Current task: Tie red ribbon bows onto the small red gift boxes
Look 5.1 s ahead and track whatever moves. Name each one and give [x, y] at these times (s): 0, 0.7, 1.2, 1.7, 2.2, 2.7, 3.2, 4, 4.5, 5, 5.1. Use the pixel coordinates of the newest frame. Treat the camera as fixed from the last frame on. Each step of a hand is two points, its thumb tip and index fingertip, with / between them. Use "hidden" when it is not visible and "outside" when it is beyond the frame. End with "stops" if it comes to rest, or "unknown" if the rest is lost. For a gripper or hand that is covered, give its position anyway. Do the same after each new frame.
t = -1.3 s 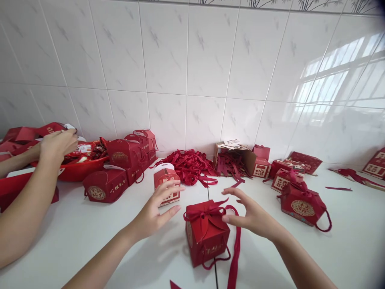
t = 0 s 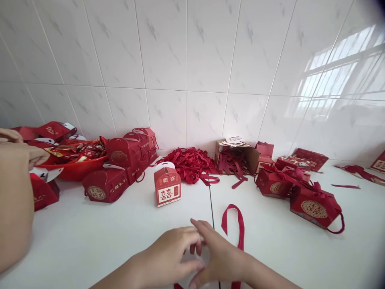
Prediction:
small red gift box with double-happiness label: [167, 185] [167, 185] [167, 185] [172, 188] [195, 189] [199, 189] [200, 188] [201, 186] [202, 179] [197, 183] [197, 185]
red ribbon: [241, 229] [225, 286] [215, 201] [204, 204] [211, 208] [215, 208] [215, 205] [216, 202] [214, 189] [214, 170] [215, 170]
left hand: [197, 267]/[197, 259] [184, 262]/[183, 265] [190, 165]/[187, 165] [177, 171]/[166, 168] [194, 173]/[188, 163] [201, 172]/[203, 173] [202, 172]/[204, 174] [205, 173]/[209, 175] [203, 159]/[205, 158] [195, 169]/[187, 174] [193, 173]/[187, 176]
right hand: outside/[189, 220] [199, 238]/[196, 235] [195, 165]/[197, 169] [194, 170]/[195, 167] [208, 180]/[204, 178] [220, 184]/[216, 187] [218, 182]/[215, 184] [212, 177]/[209, 178] [207, 160]/[205, 166] [249, 141]/[242, 148] [239, 147]/[236, 157]

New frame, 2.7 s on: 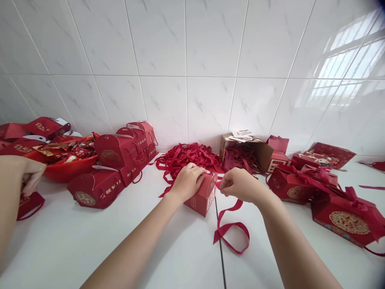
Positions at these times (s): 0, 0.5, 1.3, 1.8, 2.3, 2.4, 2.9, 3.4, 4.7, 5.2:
small red gift box with double-happiness label: [202, 195] [203, 195] [202, 195] [202, 191] [198, 190] [198, 191] [206, 196] [207, 199] [209, 202] [208, 202]
red ribbon: [224, 228] [223, 222] [225, 219] [222, 207] [222, 178] [224, 179] [224, 198] [226, 203] [218, 191] [201, 175]
left hand: [204, 173]/[207, 174] [205, 174]/[208, 175] [209, 175]/[214, 177] [206, 160]/[209, 159] [196, 170]/[188, 175] [194, 175]/[188, 179] [198, 180]/[195, 182] [200, 182]/[198, 183] [203, 173]/[200, 181] [179, 150]/[178, 153]
right hand: [228, 190]/[224, 194] [226, 187]/[221, 190] [218, 180]/[214, 182] [213, 163]/[209, 169] [284, 140]/[267, 149] [263, 148]/[256, 162] [210, 167]/[211, 174] [207, 173]/[208, 179] [205, 172]/[204, 180] [207, 174]/[207, 179]

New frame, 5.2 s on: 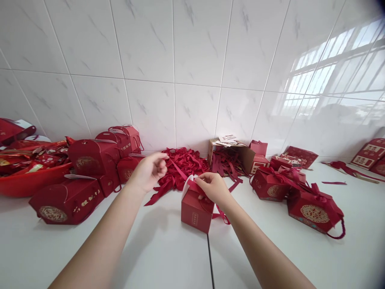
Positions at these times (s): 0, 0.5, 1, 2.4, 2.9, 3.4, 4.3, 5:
red ribbon: [189, 181] [205, 192] [208, 193] [200, 185] [200, 184] [201, 183] [200, 183] [209, 189]
left hand: [168, 157]/[167, 160] [164, 156]/[167, 157] [193, 176]/[189, 178] [195, 189]/[182, 191] [195, 191]/[181, 191] [191, 193]/[178, 193] [191, 188]/[180, 191] [179, 214]/[181, 212]
right hand: [195, 180]/[196, 185] [201, 175]/[198, 178] [207, 194]/[222, 196] [201, 193]/[215, 197] [206, 197]/[219, 199] [207, 191]/[223, 189] [208, 187]/[221, 188] [219, 203]/[218, 205]

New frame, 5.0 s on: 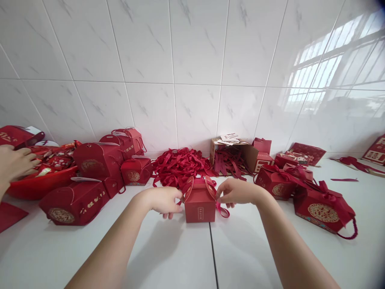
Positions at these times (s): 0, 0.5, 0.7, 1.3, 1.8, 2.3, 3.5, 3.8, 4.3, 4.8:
small red gift box with double-happiness label: [200, 201] [200, 201] [200, 201] [200, 201] [200, 201] [200, 201] [196, 216] [202, 213] [207, 220] [209, 223]
red ribbon: [211, 189] [208, 177] [209, 177] [210, 177] [211, 177] [209, 177] [211, 187] [218, 185] [221, 191] [214, 159]
left hand: [181, 215]/[183, 213] [186, 172]/[186, 164] [182, 163]/[184, 163] [171, 161]/[171, 158] [177, 149]/[174, 154] [175, 149]/[173, 154] [181, 148]/[178, 149] [179, 148]/[176, 151] [178, 146]/[177, 148] [212, 160]/[204, 159]
right hand: [222, 203]/[220, 205] [218, 175]/[218, 162] [222, 158]/[224, 158] [231, 152]/[228, 155] [235, 148]/[230, 148] [235, 148]/[231, 149] [255, 141]/[254, 137] [270, 137]/[272, 134] [252, 141]/[250, 141] [218, 163]/[217, 171]

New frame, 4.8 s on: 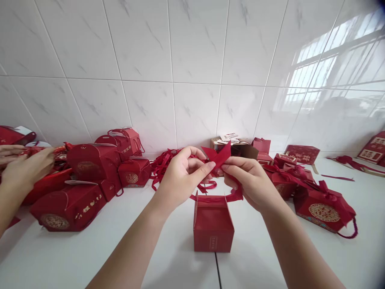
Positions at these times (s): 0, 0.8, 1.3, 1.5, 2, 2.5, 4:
small red gift box with double-happiness label: [213, 226] [213, 226] [213, 228] [212, 224] [212, 225] [214, 236] [224, 276]
red ribbon: [217, 161] [208, 171] [209, 204] [208, 202] [210, 205] [213, 218] [216, 233]
left hand: [216, 163]/[207, 161] [209, 158]/[208, 162] [146, 203]/[153, 203] [156, 214]/[159, 211] [203, 208]/[193, 210] [188, 244]/[184, 241] [202, 215]/[205, 228]
right hand: [222, 165]/[221, 173] [222, 170]/[208, 169] [282, 211]/[285, 222] [273, 203]/[271, 192] [227, 206]/[223, 193] [243, 223]/[254, 234] [232, 217]/[237, 222]

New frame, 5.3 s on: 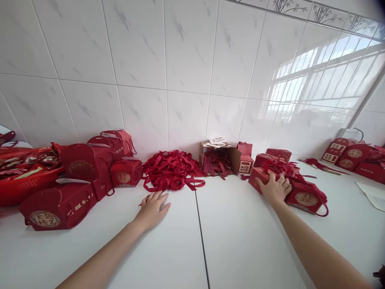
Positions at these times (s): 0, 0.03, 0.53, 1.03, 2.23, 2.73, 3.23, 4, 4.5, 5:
small red gift box with double-happiness label: [260, 179] [263, 179] [282, 179] [282, 179] [282, 179] [282, 179] [282, 179] hidden hidden hidden
red ribbon: [268, 169] [270, 169] [288, 169] [288, 169] [288, 169] [288, 169] [288, 169] hidden hidden hidden
red ribbon: hidden hidden hidden [167, 203] [195, 225] [186, 217] [201, 186] [244, 188] [257, 188] [273, 189]
small red gift box with gold emblem and white flap: [126, 173] [126, 173] [126, 173] [126, 173] [126, 173] [126, 173] [126, 173] [132, 170] [130, 172] [155, 153]
larger hexagonal red gift box with bow: [306, 197] [308, 197] [304, 185] [304, 185] [304, 185] [304, 185] [304, 185] hidden hidden hidden
left hand: [168, 203]/[168, 195] [168, 203]/[168, 195] [168, 202]/[169, 194] [180, 216]/[185, 216] [151, 194]/[148, 203] [181, 218]/[180, 222] [173, 207]/[169, 216] [142, 174]/[137, 164] [142, 169]/[137, 166] [160, 150]/[157, 150]
right hand: [259, 177]/[270, 173] [262, 177]/[274, 173] [261, 186]/[262, 181] [183, 208]/[172, 204] unknown

